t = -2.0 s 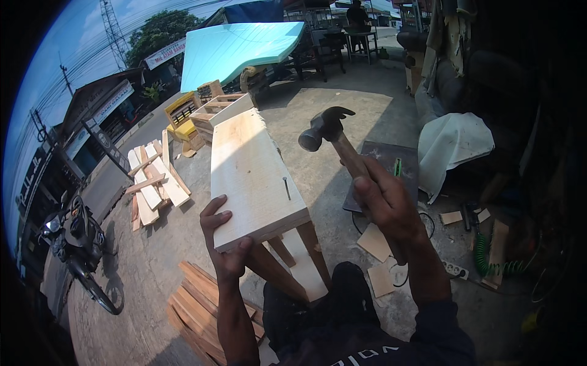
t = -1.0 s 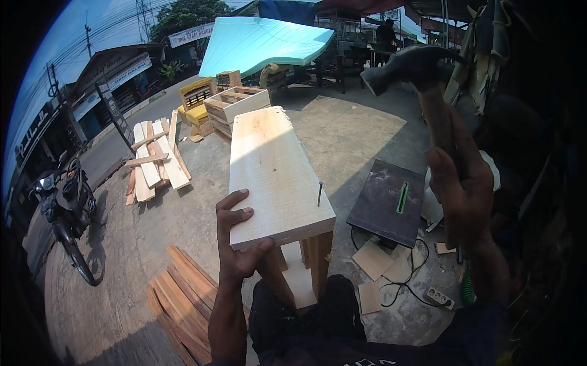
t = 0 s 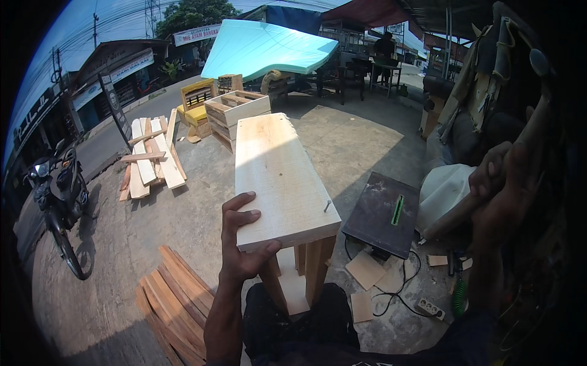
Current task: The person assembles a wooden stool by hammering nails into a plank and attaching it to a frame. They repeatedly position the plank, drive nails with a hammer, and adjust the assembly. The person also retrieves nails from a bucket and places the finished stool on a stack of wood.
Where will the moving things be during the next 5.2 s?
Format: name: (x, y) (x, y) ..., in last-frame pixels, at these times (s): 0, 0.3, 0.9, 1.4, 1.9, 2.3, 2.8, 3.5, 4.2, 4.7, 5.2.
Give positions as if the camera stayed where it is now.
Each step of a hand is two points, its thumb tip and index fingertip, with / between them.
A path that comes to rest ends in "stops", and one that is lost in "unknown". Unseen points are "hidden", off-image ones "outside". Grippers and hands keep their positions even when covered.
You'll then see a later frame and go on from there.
claw hammer with wooden handle: (527, 142) (524, 127) (495, 114) (375, 174) (382, 297) (371, 352) (362, 356) (362, 356) (366, 347) (368, 341) (393, 216)
wooden stool frame with pale plank top: (288, 199) (288, 200) (283, 199) (284, 202) (290, 203) (285, 210) (275, 223) (270, 219) stops
steel nail: hidden hidden hidden hidden hidden hidden hidden hidden (346, 230) (325, 177) (317, 191)
left hand: (279, 246)/(254, 218) (282, 247)/(257, 219) (279, 245)/(254, 218) (281, 242)/(255, 215) (283, 236)/(234, 200) (266, 230)/(230, 198) (219, 215)/(197, 198) (270, 290)/(255, 271) (300, 244)/(297, 230) (301, 163)/(291, 165) (306, 173)/(299, 178)
right hand: (483, 161)/(482, 129) (441, 183)/(454, 137) (457, 162)/(464, 119) (390, 213)/(377, 176) (379, 290)/(383, 284) (367, 350)/(369, 350) outside (387, 340)/(385, 339) (367, 315)/(369, 312) (361, 354)/(370, 351) (398, 261)/(405, 235)

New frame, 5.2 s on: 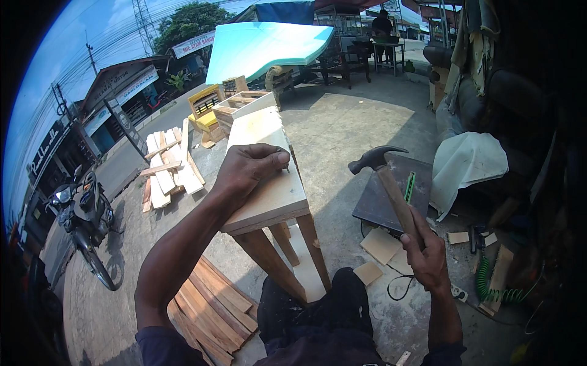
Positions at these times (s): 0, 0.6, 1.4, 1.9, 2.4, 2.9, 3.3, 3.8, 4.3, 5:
claw hammer with wooden handle: (393, 190) (331, 140) (421, 28) (364, 68) (368, 82) (350, 166) (417, 294) (398, 341) stops
wooden stool frame with pale plank top: (275, 201) (275, 201) (286, 194) (288, 192) (293, 189) (297, 188) (296, 189) (304, 195) (307, 200) (293, 194)
steel nail: (288, 169) (292, 168) (339, 136) stops
left hand: (291, 154)/(288, 161) (294, 160)/(292, 164) (252, 163)/(256, 150) (253, 165)/(257, 153) (255, 164)/(261, 152) (259, 163)/(262, 150) (244, 165)/(259, 169) (266, 164)/(288, 162) (277, 184)/(312, 178) (324, 183)/(332, 182)
right hand: (404, 240)/(411, 210) (387, 170)/(373, 132) (427, 89)/(418, 42) (417, 155)/(404, 115) (425, 120)/(418, 79) (400, 200)/(403, 168) (419, 293)/(419, 297) (394, 347)/(398, 348) (386, 364)/(390, 360) (387, 360)/(388, 361)

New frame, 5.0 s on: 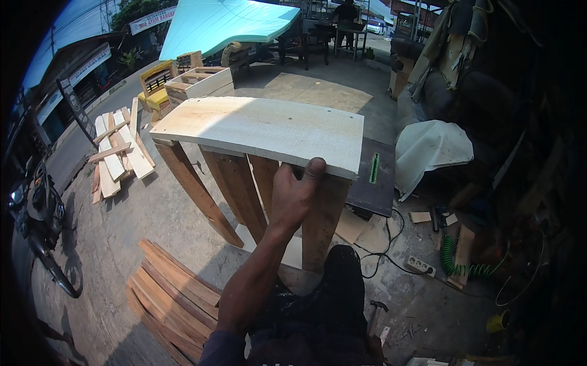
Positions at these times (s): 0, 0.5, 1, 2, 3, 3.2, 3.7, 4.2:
claw hammer with wooden handle: (375, 318) (373, 321) (374, 318) (374, 318) (374, 318) (374, 318) (450, 181) (451, 79)
wooden stool frame with pale plank top: (266, 174) (286, 174) (277, 187) (280, 178) (270, 169) stops
steel nail: hidden hidden (381, 355) (394, 284) (331, 129) (348, 141) (348, 137) (352, 138)
left hand: (321, 160)/(314, 160) (282, 154)/(286, 170) (224, 140)/(235, 131) (279, 166)/(264, 147) (341, 138)/(332, 137) (343, 142)/(334, 142) (345, 142)/(336, 137) (349, 147)/(342, 141)
right hand: (363, 337)/(364, 337) (355, 339)/(355, 343) (383, 356)/(389, 357) (395, 285)/(394, 283) (356, 340)/(370, 341) (355, 337)/(365, 336) (439, 240)/(449, 209) (471, 190)/(473, 137)

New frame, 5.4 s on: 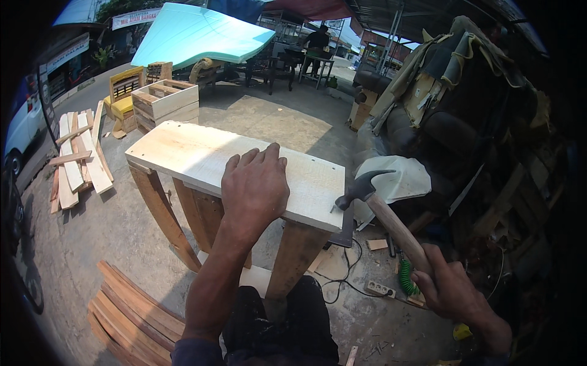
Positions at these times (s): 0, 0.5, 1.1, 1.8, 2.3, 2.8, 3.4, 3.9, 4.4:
claw hammer with wooden handle: (387, 220) (532, 143) (408, 241) (351, 341) (351, 341) (351, 341) (344, 322) (399, 165) (392, 152)
wooden stool frame with pale plank top: (243, 206) (237, 201) (237, 204) (228, 210) (251, 220) (234, 207) stops
steel nail: hidden hidden hidden hidden (375, 348) (341, 304) (284, 180) (301, 179) (300, 198)
left hand: (278, 160)/(270, 152) (275, 164)/(268, 152) (274, 156)/(267, 154) (205, 175)/(206, 153) (260, 225)/(255, 196) (334, 310)/(339, 298) (292, 184)/(283, 180) (302, 186)/(292, 181) (289, 178)/(281, 165)
right hand: (450, 246)/(455, 217) (468, 234)/(474, 208) (402, 279)/(413, 268) (358, 352)/(361, 353) (370, 348)/(371, 350) (342, 306)/(341, 297) (341, 329)/(344, 331) (418, 234)/(425, 191) (450, 208)/(449, 159)

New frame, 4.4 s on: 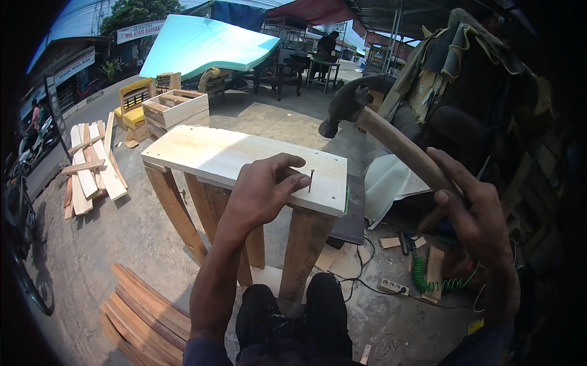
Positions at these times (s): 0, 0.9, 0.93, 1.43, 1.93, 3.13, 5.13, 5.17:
claw hammer with wooden handle: (390, 137) (535, 109) (499, 102) (387, 154) (371, 204) (365, 185) (402, 215) (399, 219)
wooden stool frame with pale plank top: (252, 201) (249, 199) (254, 199) (245, 199) (255, 199) (245, 202) (249, 243) (245, 240)
left hand: (300, 170)/(293, 160) (257, 149)/(254, 150) (257, 150)/(254, 151) (252, 149)/(249, 155) (260, 149)/(259, 155) (218, 169)/(235, 179) (180, 217)/(187, 206) (191, 219)/(191, 206)
right hand: (451, 187)/(446, 142) (480, 158)/(479, 133) (472, 167)/(474, 144) (416, 216)/(422, 190) (414, 237)/(427, 216) (370, 218)/(379, 213) (377, 230)/(382, 221) (368, 232)/(374, 224)

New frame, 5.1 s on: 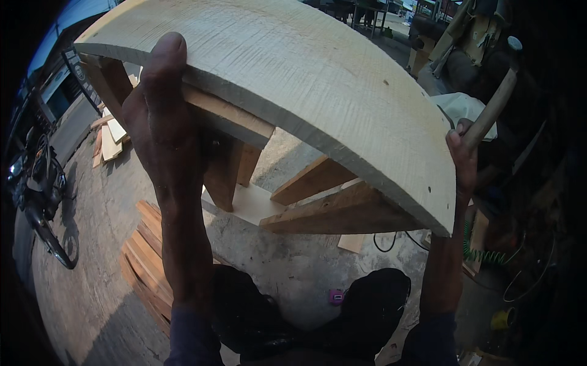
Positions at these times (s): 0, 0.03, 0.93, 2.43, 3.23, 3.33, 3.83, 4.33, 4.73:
claw hammer with wooden handle: (486, 114) (482, 121) (397, 298) (398, 326) stops
wooden stool frame with pale plank top: (280, 137) (276, 136) (306, 179) (305, 204) (289, 191) (287, 188) (276, 200) (281, 199) (264, 213)
pink tape measure: (337, 296) (337, 296) (337, 296) (364, 281) stops
left hand: (164, 38)/(194, 71) (178, 37)/(199, 69) (376, 228)/(369, 209) (351, 254)/(334, 249) (343, 260)/(335, 248) (344, 260)/(337, 248) (348, 274)/(348, 253) (345, 269)/(345, 257) (327, 275)/(326, 265)
right hand: (452, 135)/(456, 129) (440, 139)/(445, 133) (383, 309)/(388, 311) (351, 289)/(363, 276) (392, 191)/(375, 181) (392, 188)/(374, 177) (392, 214)/(378, 203) (375, 249)/(374, 240) (365, 235)/(353, 232)

